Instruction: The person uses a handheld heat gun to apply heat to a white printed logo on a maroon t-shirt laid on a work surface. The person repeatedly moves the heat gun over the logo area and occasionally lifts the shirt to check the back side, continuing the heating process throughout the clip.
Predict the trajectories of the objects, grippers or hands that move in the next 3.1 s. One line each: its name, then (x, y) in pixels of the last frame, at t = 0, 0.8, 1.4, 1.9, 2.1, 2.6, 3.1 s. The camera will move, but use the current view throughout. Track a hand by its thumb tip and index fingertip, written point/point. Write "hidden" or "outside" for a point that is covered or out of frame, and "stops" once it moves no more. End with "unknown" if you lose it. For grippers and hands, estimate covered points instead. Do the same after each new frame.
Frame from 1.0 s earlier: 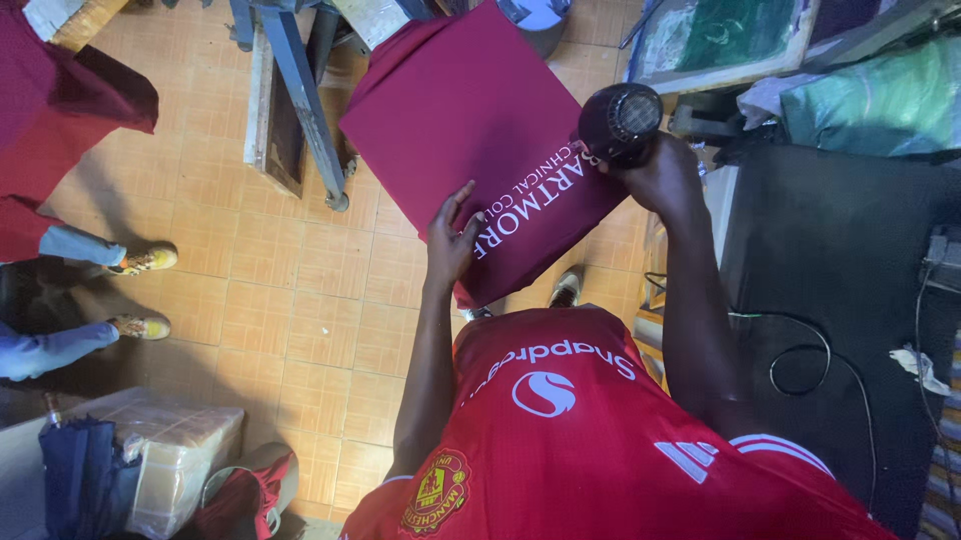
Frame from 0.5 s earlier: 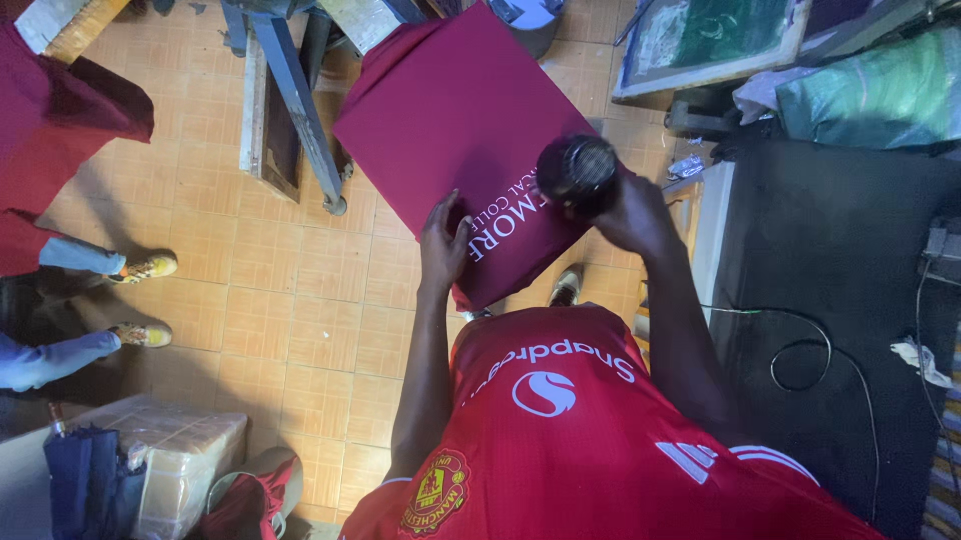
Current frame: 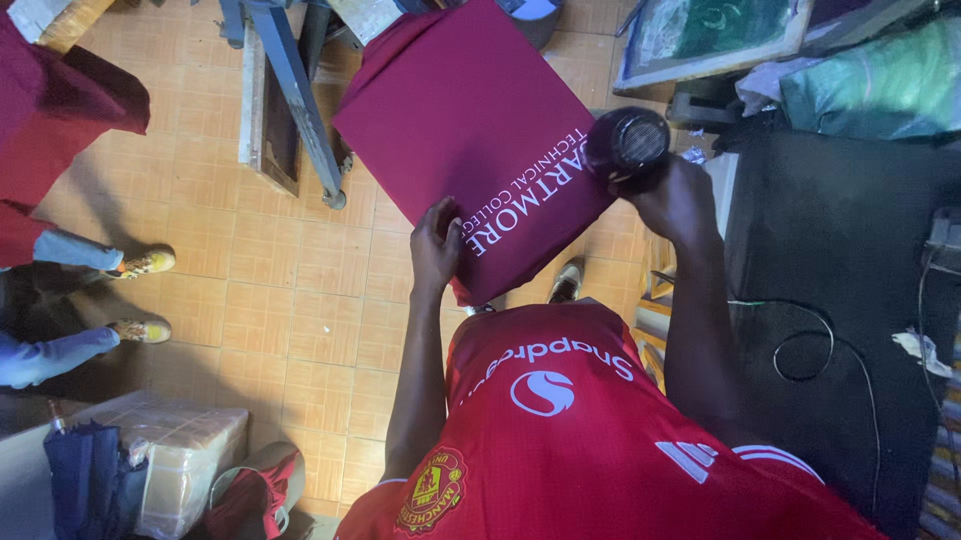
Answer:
black heat gun: (626, 145) (504, 241) (619, 124) (552, 193) (599, 145) (565, 195) (525, 201)
left hand: (458, 222)/(452, 199) (440, 223)/(440, 202) (440, 221)/(439, 199) (454, 212)/(454, 191) (455, 216)/(451, 195) (441, 213)/(441, 197) (425, 211)/(429, 195)
right hand: (610, 190)/(641, 177) (513, 271)/(536, 255) (612, 165)/(627, 161) (553, 222)/(564, 196) (599, 190)/(613, 163) (570, 223)/(591, 218) (544, 239)/(550, 226)

